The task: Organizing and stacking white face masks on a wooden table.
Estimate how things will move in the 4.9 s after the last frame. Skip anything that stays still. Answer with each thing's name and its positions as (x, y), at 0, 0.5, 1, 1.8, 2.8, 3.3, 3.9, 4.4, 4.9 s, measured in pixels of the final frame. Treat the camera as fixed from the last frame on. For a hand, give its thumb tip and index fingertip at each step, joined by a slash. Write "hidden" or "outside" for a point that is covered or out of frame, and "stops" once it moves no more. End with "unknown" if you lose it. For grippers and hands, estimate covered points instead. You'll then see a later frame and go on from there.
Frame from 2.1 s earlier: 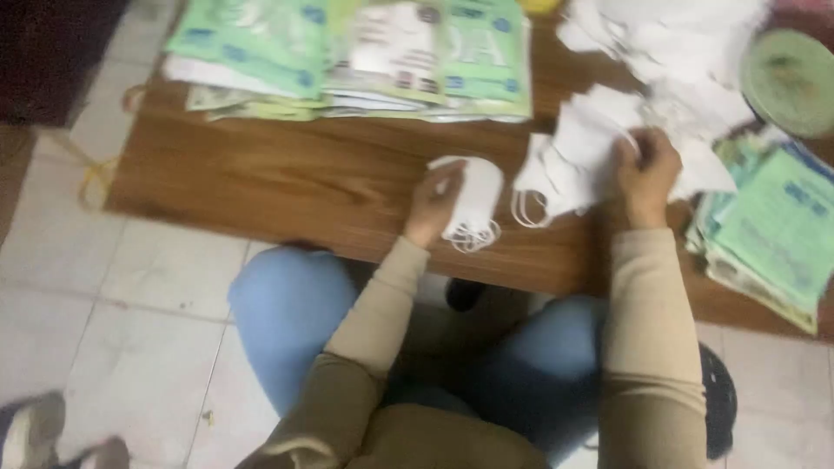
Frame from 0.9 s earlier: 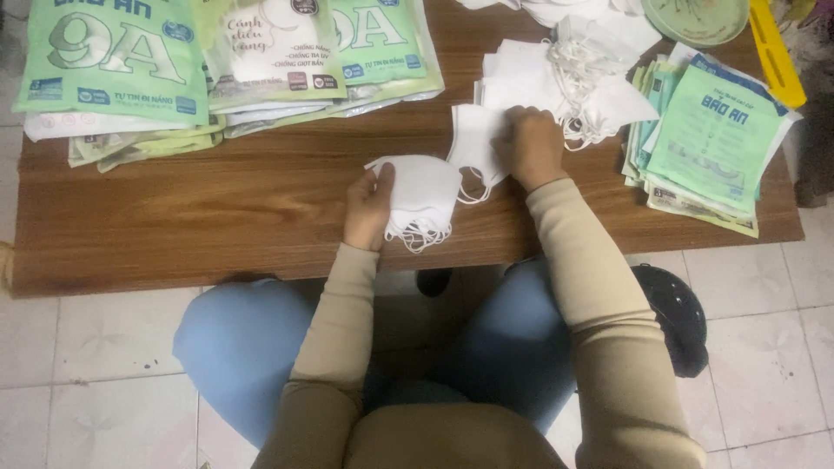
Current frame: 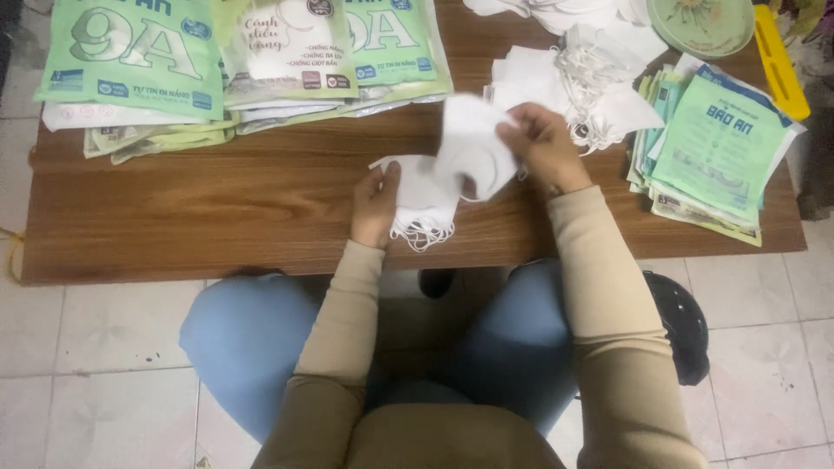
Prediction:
white face mask: (474, 143) (432, 190) hidden hidden hidden hidden hidden hidden hidden
white face mask: hidden (490, 133) (489, 140) (458, 167) hidden hidden hidden hidden hidden
white face mask: hidden hidden hidden (520, 111) (515, 119) (514, 115) (431, 174) hidden hidden
right hand: (497, 128)/(499, 121) (443, 170)/(445, 165) (498, 150)/(514, 115) (474, 144)/(474, 138) (530, 133)/(546, 111) (526, 125)/(534, 118) (445, 179)/(449, 153) (459, 151)/(463, 142) (527, 128)/(539, 117)

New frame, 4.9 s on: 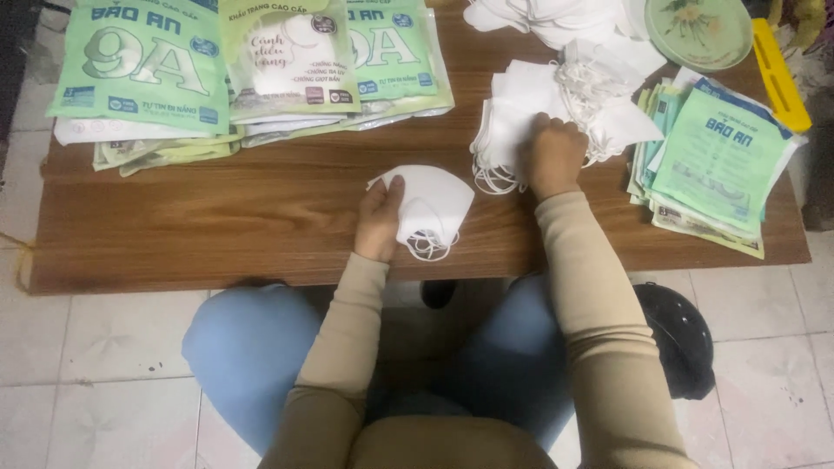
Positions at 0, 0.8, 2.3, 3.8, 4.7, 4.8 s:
white face mask: (516, 134) (444, 202) hidden hidden hidden hidden
white face mask: hidden hidden hidden (515, 131) (447, 183) (439, 189)
right hand: (529, 140)/(540, 129) (455, 178)/(455, 171) (512, 138)/(526, 131) (518, 152)/(540, 123) (462, 168)/(461, 164) (455, 169)/(456, 167)

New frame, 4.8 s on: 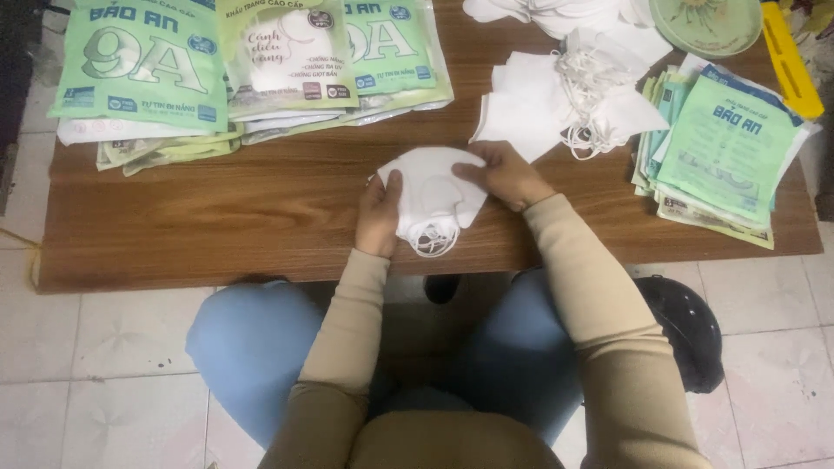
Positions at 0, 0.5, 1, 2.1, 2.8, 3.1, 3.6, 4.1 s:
white face mask: hidden (515, 110) (514, 122) (451, 198) hidden hidden hidden hidden
white face mask: hidden hidden hidden (521, 127) (517, 130) (514, 132) (491, 153) (469, 165)
left hand: (395, 171)/(396, 169) (403, 174)/(396, 168) (410, 185)/(415, 173) (422, 177)/(408, 184) (418, 183)/(410, 186) (420, 185)/(414, 184) (403, 176)/(405, 169) (398, 172)/(411, 173)
right hand: (455, 164)/(457, 163) (490, 130)/(492, 126) (522, 139)/(545, 119) (459, 191)/(461, 178) (517, 147)/(540, 115) (521, 138)/(532, 121) (503, 143)/(506, 133) (477, 158)/(474, 152)

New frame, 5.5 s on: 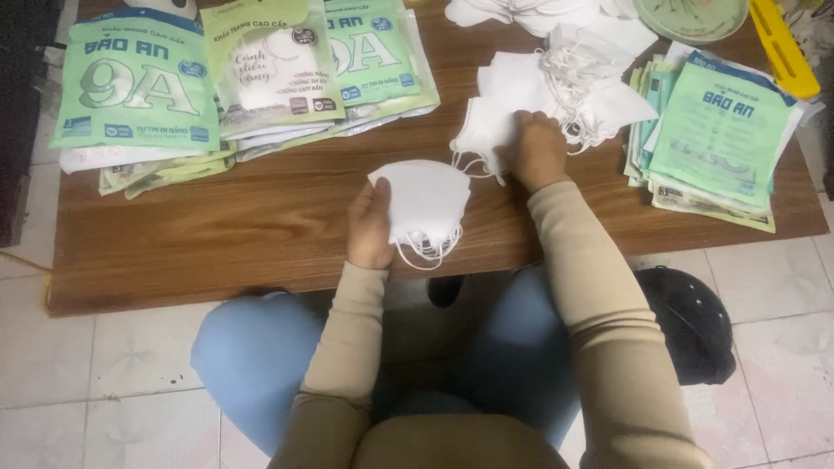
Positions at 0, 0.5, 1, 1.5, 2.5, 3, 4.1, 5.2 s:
white face mask: (498, 126) (498, 125) (493, 111) (428, 192) hidden hidden hidden hidden
white face mask: hidden hidden hidden (501, 126) (497, 130) (489, 125) (431, 198) hidden
white face mask: hidden hidden hidden hidden hidden hidden (475, 136) (450, 179)
right hand: (501, 151)/(519, 119) (502, 149)/(522, 116) (512, 111)/(514, 105) (444, 184)/(449, 180) (504, 148)/(520, 124) (506, 113)/(511, 106) (476, 143)/(482, 136) (467, 163)/(471, 152)

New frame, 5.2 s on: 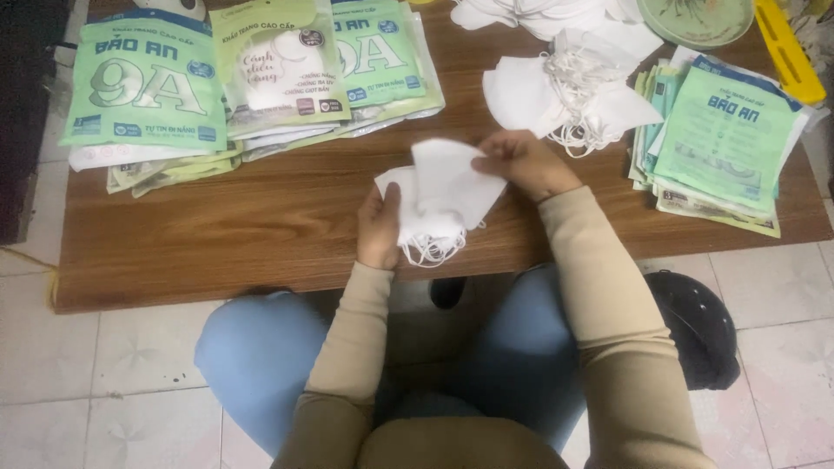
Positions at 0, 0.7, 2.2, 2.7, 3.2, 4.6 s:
stack of white face masks: (425, 212) (433, 207) (426, 205) (430, 212) (433, 213) (447, 203)
white face mask: (455, 181) (435, 201) hidden hidden hidden hidden
small bundle of white face masks: hidden (524, 95) (538, 170) (541, 163) stops
white face mask: hidden hidden hidden (542, 156) (442, 196) hidden
white face mask: hidden hidden hidden hidden (548, 158) (523, 145)
left hand: (393, 183)/(396, 177) (411, 194)/(372, 156) (403, 197)/(399, 181) (409, 196)/(409, 187) (383, 177)/(402, 182) (423, 178)/(409, 184)
right hand: (472, 165)/(475, 154) (488, 145)/(492, 143) (560, 148)/(567, 133) (559, 151)/(576, 129) (468, 179)/(465, 166) (538, 127)/(548, 116)

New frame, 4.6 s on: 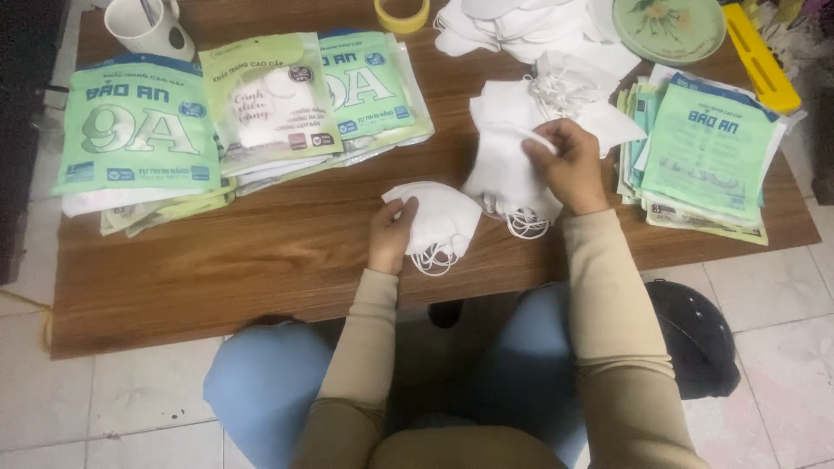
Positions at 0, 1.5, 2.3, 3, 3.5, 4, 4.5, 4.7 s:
white face mask: (508, 162) (446, 214) hidden hidden hidden hidden hidden hidden
white face mask: hidden (517, 175) (516, 175) (458, 203) (454, 215) (483, 191) (451, 223) (443, 210)
left hand: (414, 197)/(402, 203) (414, 200)/(413, 202) (414, 202)/(414, 205) (402, 199)/(408, 197) (411, 197)/(417, 197) (401, 198)/(408, 195) (417, 202)/(421, 200) (401, 196)/(406, 193)
right hand: (522, 144)/(530, 133) (523, 182)/(537, 155) (526, 173)/(528, 156) (473, 180)/(476, 167) (461, 193)/(463, 185) (486, 161)/(495, 147) (450, 200)/(454, 190) (475, 168)/(476, 161)

